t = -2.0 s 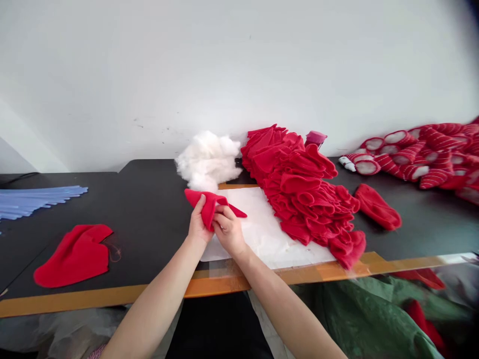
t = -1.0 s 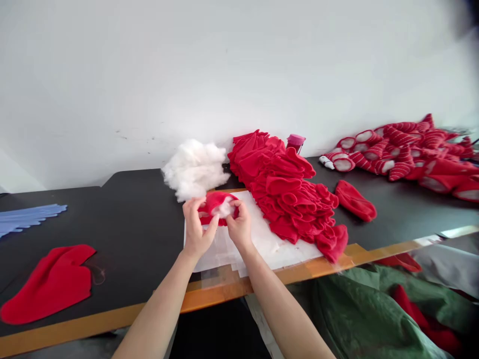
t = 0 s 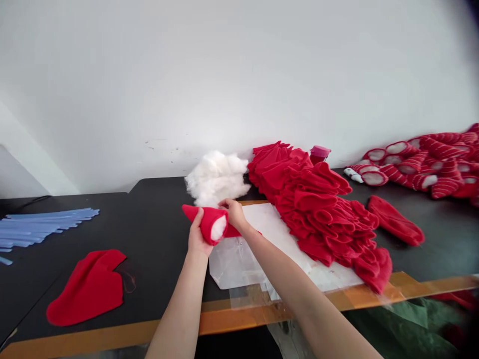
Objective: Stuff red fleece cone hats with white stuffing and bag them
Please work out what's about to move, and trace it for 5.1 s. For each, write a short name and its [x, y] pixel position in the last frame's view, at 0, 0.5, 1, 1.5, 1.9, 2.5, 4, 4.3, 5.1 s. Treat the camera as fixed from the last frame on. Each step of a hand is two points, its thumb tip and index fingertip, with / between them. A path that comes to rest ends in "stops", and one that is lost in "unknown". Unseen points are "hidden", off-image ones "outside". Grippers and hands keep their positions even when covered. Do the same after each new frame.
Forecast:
red fleece cone hat: [207, 221] [209, 223] [209, 221] [215, 220] [218, 219] [219, 221] [234, 223] [229, 223] [221, 220]
left hand: [202, 210]/[208, 209] [209, 211]/[213, 209] [207, 212]/[210, 207] [206, 209]/[219, 209] [217, 211]/[223, 211] [214, 210]/[224, 211] [235, 219]/[230, 212] [228, 215]/[230, 214] [248, 230]/[241, 220]
right hand: [220, 208]/[217, 207] [221, 210]/[217, 207] [221, 209]/[224, 212] [230, 225]/[232, 220] [222, 235]/[211, 225] [241, 229]/[238, 223] [250, 226]/[247, 224] [238, 233]/[240, 223] [246, 223]/[241, 220]

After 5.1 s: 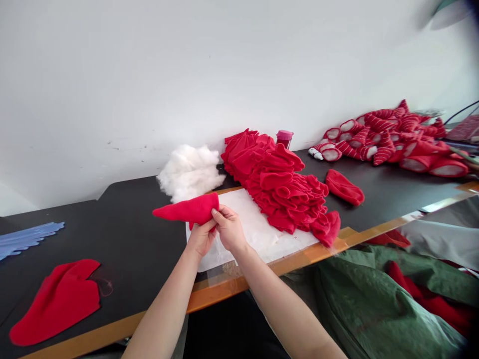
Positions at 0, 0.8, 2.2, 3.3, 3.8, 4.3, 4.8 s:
red fleece cone hat: [192, 209] [199, 212] [205, 213] [178, 210] [168, 209] [182, 209] [197, 209]
small tuft of white stuffing: hidden hidden hidden [200, 213] [220, 186] stops
left hand: [220, 214]/[213, 206] [201, 205]/[204, 204] [209, 207]/[208, 205] [190, 206]/[186, 204] [161, 202]/[166, 199] [187, 203]/[188, 199] [206, 207]/[204, 203]
right hand: [213, 208]/[211, 205] [209, 220]/[210, 207] [212, 221]/[213, 209] [198, 213]/[203, 213] [219, 186]/[225, 179] [191, 207]/[191, 203] [210, 217]/[216, 211]

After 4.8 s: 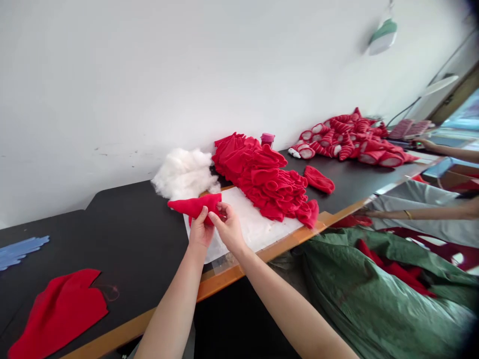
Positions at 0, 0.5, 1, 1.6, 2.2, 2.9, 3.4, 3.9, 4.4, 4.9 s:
red fleece cone hat: [198, 206] [249, 229] [294, 238] [310, 250] [301, 259] [292, 255] [292, 256] [285, 255] [293, 258] [301, 261]
left hand: [207, 204]/[204, 201] [248, 221]/[247, 217] [302, 237]/[291, 225] [292, 230]/[291, 232] [300, 241]/[286, 234] [294, 244]/[276, 232] [297, 248]/[282, 236] [291, 243]/[275, 232] [293, 246]/[283, 238] [311, 260]/[292, 238]
right hand: [213, 211]/[216, 207] [268, 235]/[270, 238] [318, 241]/[305, 238] [337, 259]/[326, 259] [313, 262]/[301, 258] [308, 264]/[300, 255] [286, 280]/[277, 254] [287, 284]/[280, 289] [302, 279]/[286, 270] [319, 293]/[295, 256]

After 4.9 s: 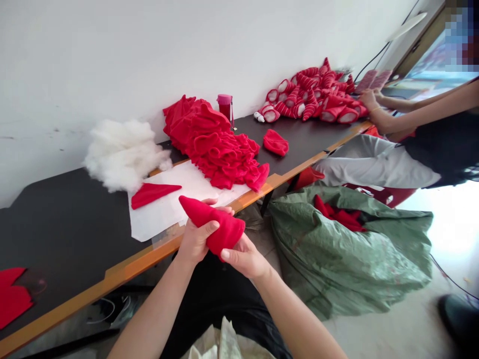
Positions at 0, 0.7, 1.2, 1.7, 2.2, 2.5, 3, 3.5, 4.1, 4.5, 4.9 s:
red fleece cone hat: [215, 223] [217, 225] [217, 223] [214, 228] [218, 228] [219, 220] [218, 219] [232, 220] [217, 228] [219, 234] [203, 234]
left hand: [220, 221]/[215, 203] [218, 220]/[214, 206] [214, 212]/[209, 210] [207, 221]/[213, 210] [231, 232]/[227, 218] [233, 232]/[224, 208] [225, 215]/[220, 208] [212, 221]/[196, 203] [229, 239]/[219, 218] [228, 245]/[221, 222] [216, 242]/[207, 220]
right hand: [222, 250]/[213, 219] [225, 236]/[214, 227] [227, 235]/[222, 224] [232, 235]/[222, 223] [239, 228]/[223, 222] [238, 220]/[231, 213] [232, 226]/[232, 213] [248, 216]/[241, 217] [228, 236]/[223, 228] [229, 238]/[215, 242] [215, 225]/[204, 229]

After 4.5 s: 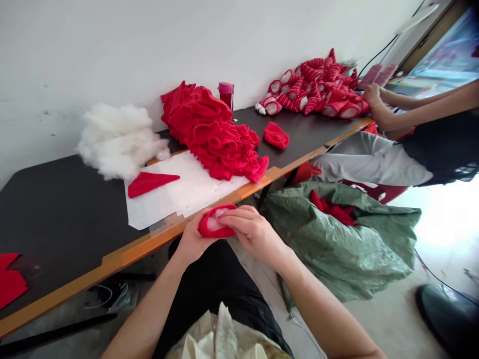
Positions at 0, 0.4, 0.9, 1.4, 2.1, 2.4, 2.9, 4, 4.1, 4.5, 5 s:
red fleece cone hat: [217, 222] [202, 222] [196, 225] [188, 205] [186, 197] [186, 200] [188, 197] [198, 185] [200, 191] [189, 208] [182, 209]
left hand: [226, 234]/[219, 211] [214, 230]/[205, 209] [200, 230]/[194, 214] [185, 207]/[171, 197] [172, 193]/[167, 188] [182, 196]/[179, 193] [181, 195]/[174, 189] [211, 204]/[202, 176] [213, 209]/[206, 182] [205, 209]/[201, 191] [194, 212]/[189, 196]
right hand: [227, 226]/[214, 230] [214, 213]/[203, 217] [202, 216]/[194, 206] [196, 194]/[194, 198] [196, 189]/[196, 187] [191, 193]/[191, 187] [195, 197]/[198, 186] [194, 195]/[190, 178] [194, 194]/[189, 190] [193, 202]/[191, 204] [193, 208]/[201, 210]

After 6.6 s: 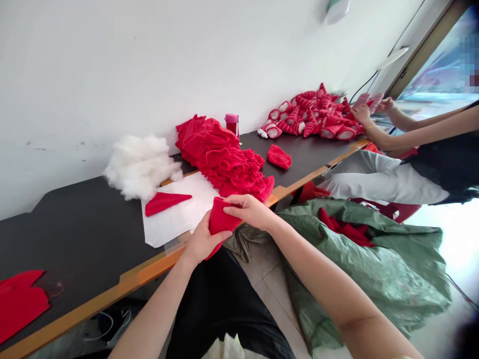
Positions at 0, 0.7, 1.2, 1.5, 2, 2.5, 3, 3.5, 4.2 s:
red fleece cone hat: [222, 219] [222, 224] [222, 230] [220, 229] [221, 226] [214, 222] [227, 223] [236, 221] [165, 206]
left hand: [231, 230]/[222, 207] [231, 236]/[225, 215] [232, 241]/[227, 216] [231, 240]/[225, 217] [229, 241]/[225, 216] [225, 228]/[220, 217] [236, 229]/[228, 213] [250, 236]/[235, 211] [186, 221]/[170, 200]
right hand: [221, 211]/[223, 214] [218, 220]/[221, 219] [216, 229]/[221, 231] [216, 232]/[224, 233] [217, 229]/[214, 206] [232, 220]/[229, 211] [238, 214]/[238, 221] [253, 230]/[247, 209] [236, 220]/[229, 218]

